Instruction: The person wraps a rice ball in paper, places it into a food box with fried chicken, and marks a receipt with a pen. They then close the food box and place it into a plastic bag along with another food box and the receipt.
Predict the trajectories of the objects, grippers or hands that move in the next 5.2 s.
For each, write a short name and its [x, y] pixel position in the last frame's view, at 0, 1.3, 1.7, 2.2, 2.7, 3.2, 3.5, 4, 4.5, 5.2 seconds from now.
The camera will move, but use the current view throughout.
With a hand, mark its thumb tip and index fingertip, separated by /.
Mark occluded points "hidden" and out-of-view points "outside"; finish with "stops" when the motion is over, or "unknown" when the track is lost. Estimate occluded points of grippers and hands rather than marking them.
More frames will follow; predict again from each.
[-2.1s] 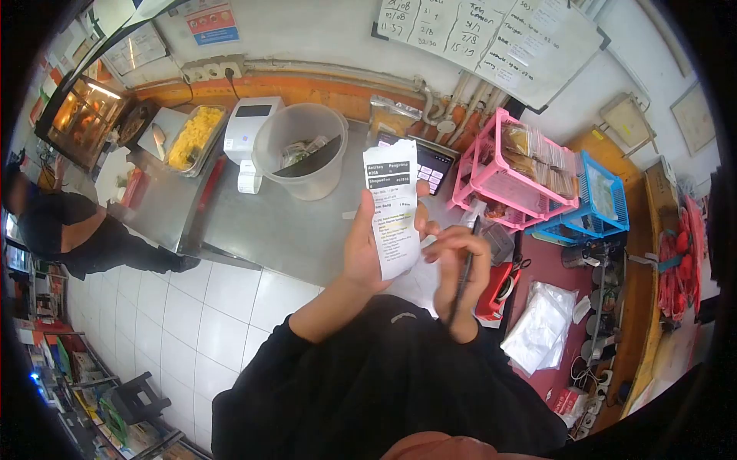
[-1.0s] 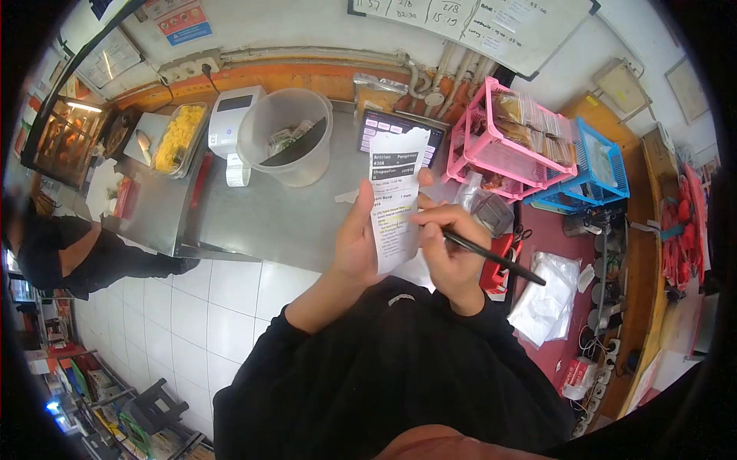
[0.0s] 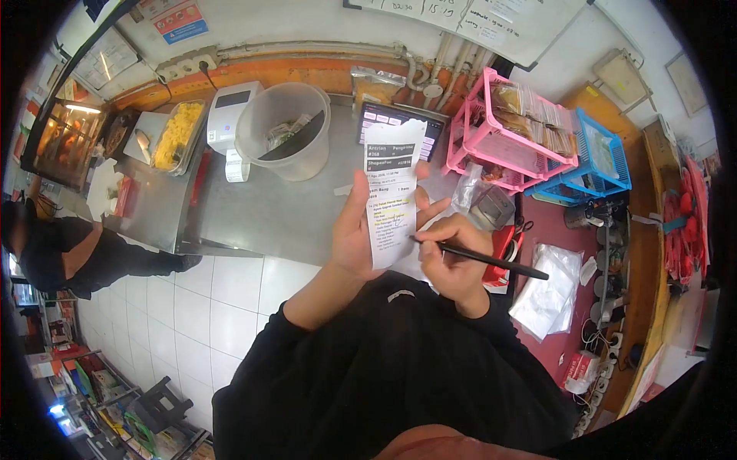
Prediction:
white printed receipt: [393, 194] [504, 207] [458, 191] [435, 203] [453, 210] [461, 234] stops
black pen: [481, 258] [530, 238] [528, 238] hidden hidden hidden hidden hidden hidden hidden
red food box: hidden hidden [393, 218] [393, 218] [393, 218] [386, 229] [389, 235] [389, 240] [392, 236] [400, 232]
left hand: [352, 170]/[409, 151] [383, 171]/[442, 158] [350, 176]/[395, 157] [405, 196]/[424, 192] [361, 173]/[362, 181] [363, 237]/[359, 221] [357, 225]/[359, 232] [364, 231]/[356, 231] [374, 260]/[394, 236] [388, 259]/[392, 216]
right hand: [425, 240]/[424, 236] [525, 228]/[523, 229] [516, 234]/[525, 235] [411, 233]/[408, 224] [432, 190]/[443, 188] [402, 235]/[412, 218] [416, 227]/[415, 235] [412, 233]/[416, 234] [398, 262]/[392, 224] [395, 254]/[399, 220]

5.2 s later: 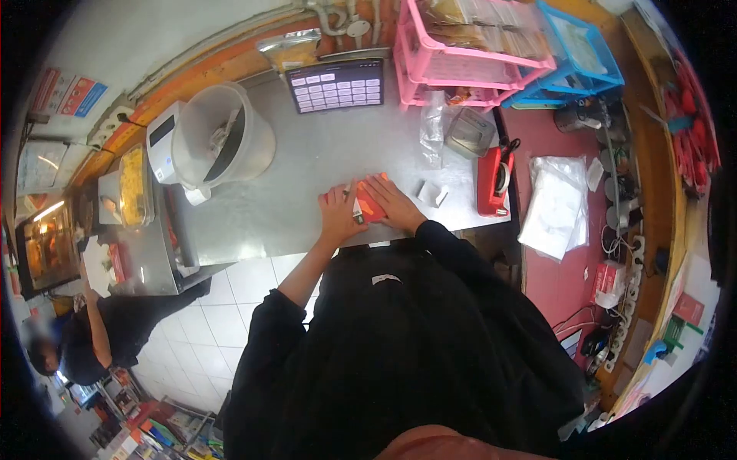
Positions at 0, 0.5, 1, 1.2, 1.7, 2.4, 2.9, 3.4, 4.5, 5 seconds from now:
white printed receipt: [432, 193] [432, 193] [432, 193] [432, 193] [432, 193] [433, 201] [423, 221] [452, 224] [431, 218] [412, 174]
red food box: [365, 201] [370, 190] [371, 191] [370, 187] [378, 176] [360, 197] [355, 216] [355, 216] [355, 216] [361, 204]
left hand: [369, 227]/[357, 182] [373, 216]/[358, 171] [372, 215]/[357, 170] [373, 210]/[354, 166] [385, 197]/[353, 149] [372, 216]/[343, 174] [399, 210]/[398, 183] [444, 245]/[461, 208] [418, 259]/[419, 185] [389, 210]/[370, 164]
right hand: [373, 221]/[363, 185] [507, 192]/[504, 190] [498, 224]/[498, 231] [484, 230]/[483, 233] [395, 190]/[419, 210] [437, 204]/[439, 195] [423, 216]/[420, 201] [449, 172]/[457, 158] outside [425, 177]/[428, 176]

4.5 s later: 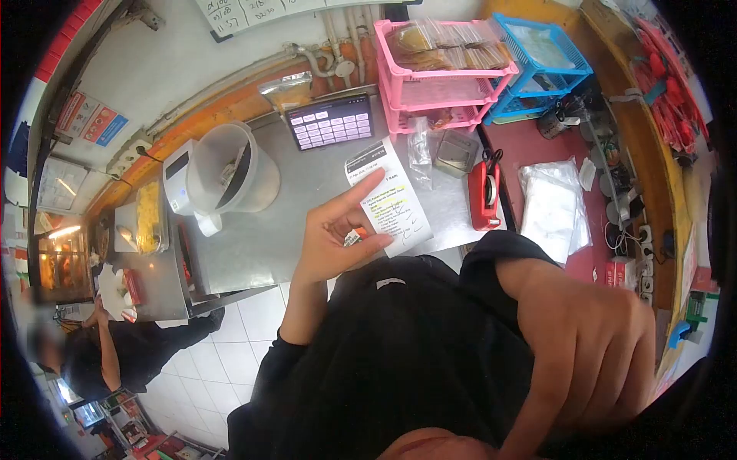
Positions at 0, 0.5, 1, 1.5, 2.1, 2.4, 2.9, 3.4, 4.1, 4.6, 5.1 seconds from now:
white printed receipt: [388, 197] [403, 195] [399, 224] stops
red food box: [354, 236] [357, 225] [363, 207] stops
small white food box with green and orange sides: hidden hidden hidden hidden hidden [106, 326] [106, 326] [121, 338] [209, 343] [265, 270] [257, 243]
left hand: [387, 239]/[377, 173] [383, 229]/[361, 186] [379, 223]/[356, 186] [315, 356]/[305, 352] [268, 349]/[271, 350] [211, 347]/[211, 345] [169, 362]/[174, 358] [162, 346]/[166, 340] [245, 317]/[253, 315] [282, 252]/[283, 247] [264, 224]/[259, 200]
right hand: [628, 400]/[596, 413] [416, 197]/[418, 196] [408, 216]/[409, 212] [277, 322]/[274, 319] [195, 286]/[196, 283] [151, 278]/[151, 275] [133, 317]/[138, 313] [144, 331]/[142, 322] [247, 331]/[265, 320] [300, 259]/[323, 246] [297, 212]/[304, 205]

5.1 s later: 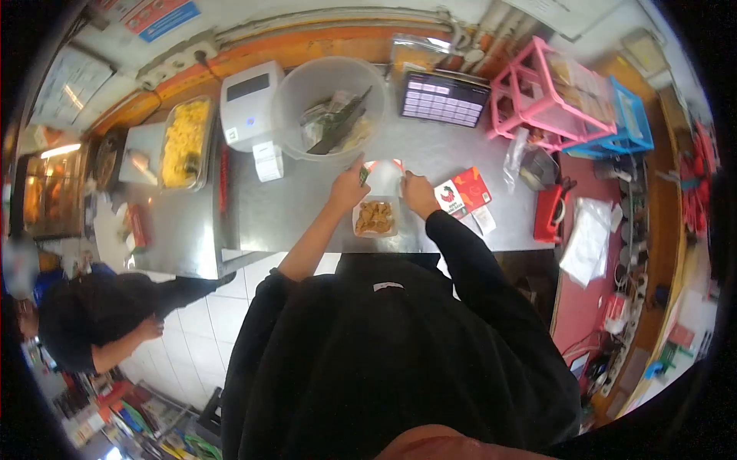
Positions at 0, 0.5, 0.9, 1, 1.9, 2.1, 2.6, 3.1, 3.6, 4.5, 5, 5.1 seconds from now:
white printed receipt: [484, 219] [484, 219] [484, 219] [484, 219] [484, 219] [484, 219] [484, 219] [485, 221] [524, 205] [473, 185] stops
small white food box with green and orange sides: [377, 210] [376, 211] [379, 227] [375, 226] [365, 225] [372, 219] [393, 224] [468, 190] [474, 183] stops
left hand: [365, 186]/[365, 157] [351, 219]/[346, 205] [359, 226]/[368, 231] [380, 239]/[365, 236] [373, 237]/[360, 229] [372, 233]/[367, 226] [389, 207]/[377, 198] [458, 181]/[440, 177] [457, 200]/[444, 189] [478, 211]/[473, 182] stops
right hand: [402, 182]/[409, 176] [403, 192]/[402, 190] [393, 223]/[393, 204] [394, 232]/[390, 199] [378, 242]/[370, 200] [383, 238]/[375, 196] [407, 245]/[390, 203] [490, 212]/[497, 209] [526, 211]/[523, 193] [561, 219]/[556, 223] [552, 245]/[553, 249] [550, 249]/[553, 254]

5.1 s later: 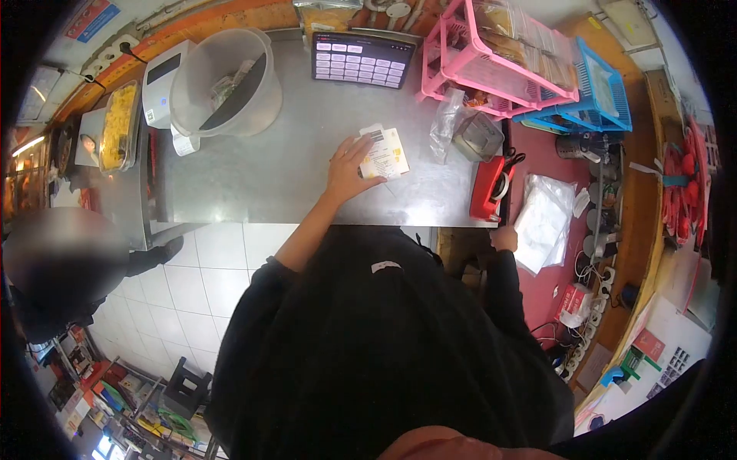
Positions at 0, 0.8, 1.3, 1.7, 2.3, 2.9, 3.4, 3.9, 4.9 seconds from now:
white printed receipt: [375, 151] [379, 151] [395, 140] stops
stack of plastic bags: [541, 225] [541, 225] [541, 225] [541, 225] [542, 231] [543, 232] [545, 232] [543, 232] [550, 240]
left hand: [381, 180]/[372, 143] [379, 180]/[372, 143] [370, 166]/[334, 138] [377, 132]/[343, 122] [408, 193]/[381, 183] [414, 207]/[394, 197] [422, 203]/[405, 192] [411, 209]/[398, 199] [414, 207]/[406, 201]
right hand: [490, 229]/[494, 235] [393, 156]/[421, 150] [420, 164]/[421, 175] [541, 228]/[540, 224] [531, 222]/[530, 223] [531, 223]/[534, 223] [533, 226]/[532, 225] [533, 225]/[535, 222] [547, 232]/[550, 217]

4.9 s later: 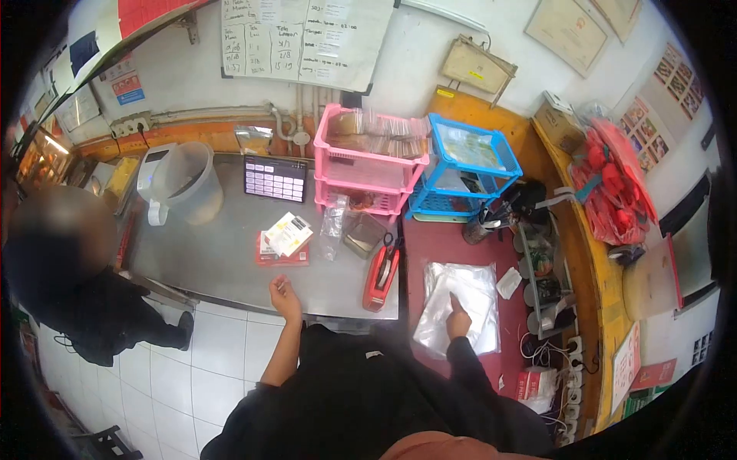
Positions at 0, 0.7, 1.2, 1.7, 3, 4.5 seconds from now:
clear plastic bag: hidden hidden [481, 313] [524, 275] [395, 296] [246, 292]
stack of plastic bags: [453, 315] [477, 315] stops
left hand: [286, 280]/[281, 275] [311, 277]/[300, 268] [312, 280]/[300, 271] [389, 285]/[389, 274] [362, 279]/[356, 279] [227, 276]/[225, 274]
right hand: [454, 312]/[452, 295] [464, 317]/[464, 315] [472, 310]/[472, 312] [545, 263]/[536, 262] [435, 303]/[437, 296] [248, 305]/[252, 300]

